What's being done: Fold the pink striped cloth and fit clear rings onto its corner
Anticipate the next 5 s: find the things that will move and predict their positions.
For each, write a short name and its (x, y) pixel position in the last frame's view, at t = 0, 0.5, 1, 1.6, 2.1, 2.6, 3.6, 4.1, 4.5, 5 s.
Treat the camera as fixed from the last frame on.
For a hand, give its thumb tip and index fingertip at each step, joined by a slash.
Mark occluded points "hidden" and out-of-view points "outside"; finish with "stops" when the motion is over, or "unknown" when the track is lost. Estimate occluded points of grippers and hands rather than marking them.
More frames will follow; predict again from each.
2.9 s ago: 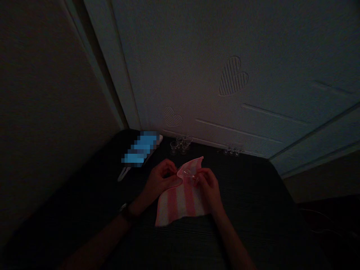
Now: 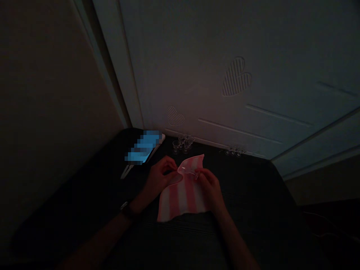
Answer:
small clear stemmed glass: (190, 173) (189, 172) (190, 172) (189, 174) (189, 173) (190, 172) (191, 170) (196, 176) (203, 174) (202, 177)
left hand: (179, 173)/(175, 168) (179, 174)/(176, 169) (180, 174)/(176, 169) (179, 174)/(177, 171) (179, 174)/(176, 170) (180, 175)/(177, 171) (177, 171)/(174, 164) (172, 160)/(172, 156) (171, 167)/(174, 159) (169, 168)/(175, 163)
right hand: (200, 175)/(197, 173) (198, 179)/(197, 172) (198, 177)/(200, 166) (199, 176)/(199, 170) (197, 179)/(199, 170) (200, 175)/(200, 174) (197, 178)/(197, 172) (199, 177)/(200, 171) stops

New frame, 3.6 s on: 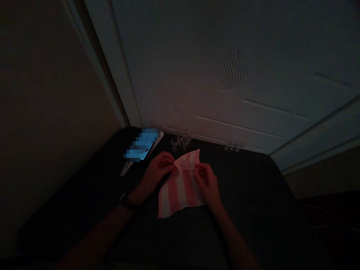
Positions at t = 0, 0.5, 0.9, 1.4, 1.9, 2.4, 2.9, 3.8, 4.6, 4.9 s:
pink and white striped cloth: (182, 187) (181, 186) (183, 183) (182, 184) (183, 184) (188, 198) (190, 196) (189, 199) stops
small clear stemmed glass: (189, 167) (194, 172) (201, 170) (200, 173) (201, 169) (201, 172) (205, 168) (203, 168) stops
left hand: (175, 167)/(172, 160) (170, 157)/(170, 153) (170, 164)/(173, 156) (167, 165)/(174, 160) (172, 168)/(174, 158) (182, 177)/(185, 165) (181, 176)/(184, 166) (183, 184)/(194, 183) stops
right hand: (196, 174)/(196, 168) (198, 172)/(198, 167) (203, 171)/(201, 170) (202, 170)/(200, 168) (202, 170)/(202, 167) (201, 172)/(199, 169) (204, 167)/(202, 165) (213, 164)/(207, 166) (207, 170)/(204, 167) (208, 168)/(204, 166)

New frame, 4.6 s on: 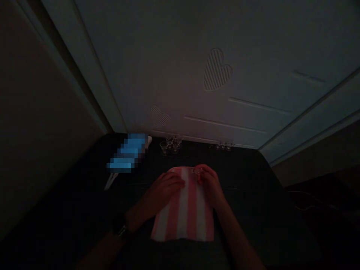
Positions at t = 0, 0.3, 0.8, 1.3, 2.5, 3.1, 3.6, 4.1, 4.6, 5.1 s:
small clear stemmed glass: (196, 173) (196, 173) (196, 173) (197, 172) (194, 179) (195, 180) (193, 182) (189, 181) (191, 173) (185, 174)
left hand: (177, 189)/(187, 187) (176, 189)/(187, 187) (177, 189)/(187, 187) (178, 189)/(187, 187) (169, 178)/(177, 177) (170, 179)/(177, 179) (172, 177)/(174, 175) (169, 175)/(174, 173) (168, 174)/(174, 173) (167, 174)/(172, 166)
right hand: (201, 171)/(197, 169) (202, 169)/(197, 168) (203, 167)/(199, 168) (204, 167)/(200, 167) (199, 170)/(199, 179) (199, 170)/(198, 178) (195, 174)/(196, 183) (192, 176)/(187, 181) (193, 178)/(192, 175) (191, 176)/(189, 178)

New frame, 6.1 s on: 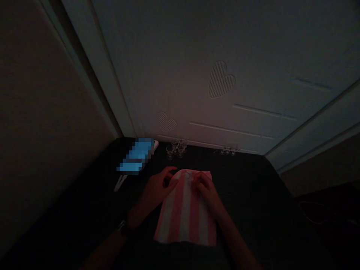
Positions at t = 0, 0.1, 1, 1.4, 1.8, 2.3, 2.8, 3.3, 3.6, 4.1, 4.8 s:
pink and white striped cloth: (187, 208) (186, 207) (185, 207) (190, 200) (193, 188) stops
small clear stemmed glass: (190, 175) (192, 175) (190, 189) (199, 176) (204, 170) (186, 180) stops
left hand: (177, 179)/(177, 170) (177, 182)/(178, 170) (177, 184)/(185, 173) (178, 185)/(182, 170) (173, 177)/(175, 175) (176, 176)/(179, 173) (176, 183)/(177, 175) (177, 184)/(176, 176) (178, 184)/(177, 177) (175, 179)/(171, 173) (176, 180)/(171, 173)
right hand: (197, 184)/(196, 183) (198, 181)/(198, 181) (198, 187)/(193, 172) (207, 177)/(202, 175) (210, 174)/(208, 170) (192, 183)/(189, 179) (191, 186)/(187, 180) (190, 186)/(190, 185) (189, 183)/(191, 182) (196, 182)/(195, 172) (192, 183)/(193, 179)

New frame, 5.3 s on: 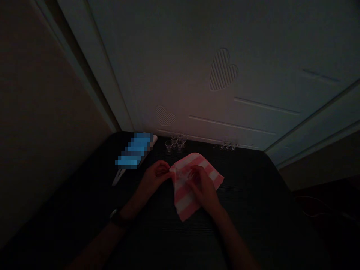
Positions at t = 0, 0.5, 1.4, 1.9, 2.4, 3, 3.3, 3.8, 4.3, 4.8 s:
right hand: (188, 183)/(191, 169) (189, 181)/(190, 177) (188, 184)/(187, 174) (189, 181)/(189, 172) (191, 182)/(191, 171) (191, 179)/(191, 178) (190, 182)/(188, 171) (192, 179)/(190, 175) (190, 183)/(190, 169) (189, 182)/(189, 173)

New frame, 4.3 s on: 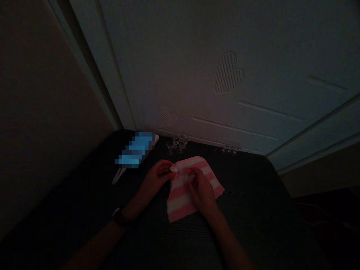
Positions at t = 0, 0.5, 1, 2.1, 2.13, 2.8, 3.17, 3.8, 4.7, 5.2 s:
pink and white striped cloth: (191, 187) (191, 188) (190, 186) (191, 186) (191, 186) (191, 186) (191, 186) (192, 185) (189, 178) (191, 186)
small clear stemmed glass: (184, 175) (184, 178) (185, 178) (183, 174) (181, 175) (179, 180) (175, 168) (171, 170) (181, 185) (184, 180)
left hand: (175, 174)/(172, 167) (176, 175)/(174, 168) (168, 170)/(169, 164) (177, 178)/(180, 170) (177, 178)/(180, 170) (180, 180)/(181, 172) (178, 176)/(178, 169) (176, 175)/(176, 166) (184, 190)/(187, 183) (184, 186)/(186, 178)
right hand: (190, 184)/(191, 170) (189, 183)/(189, 174) (190, 181)/(190, 173) (193, 178)/(189, 171) (192, 179)/(188, 171) (185, 188)/(183, 177) (193, 182)/(190, 178) (201, 177)/(200, 171) (196, 178)/(193, 167) (197, 178)/(192, 174)

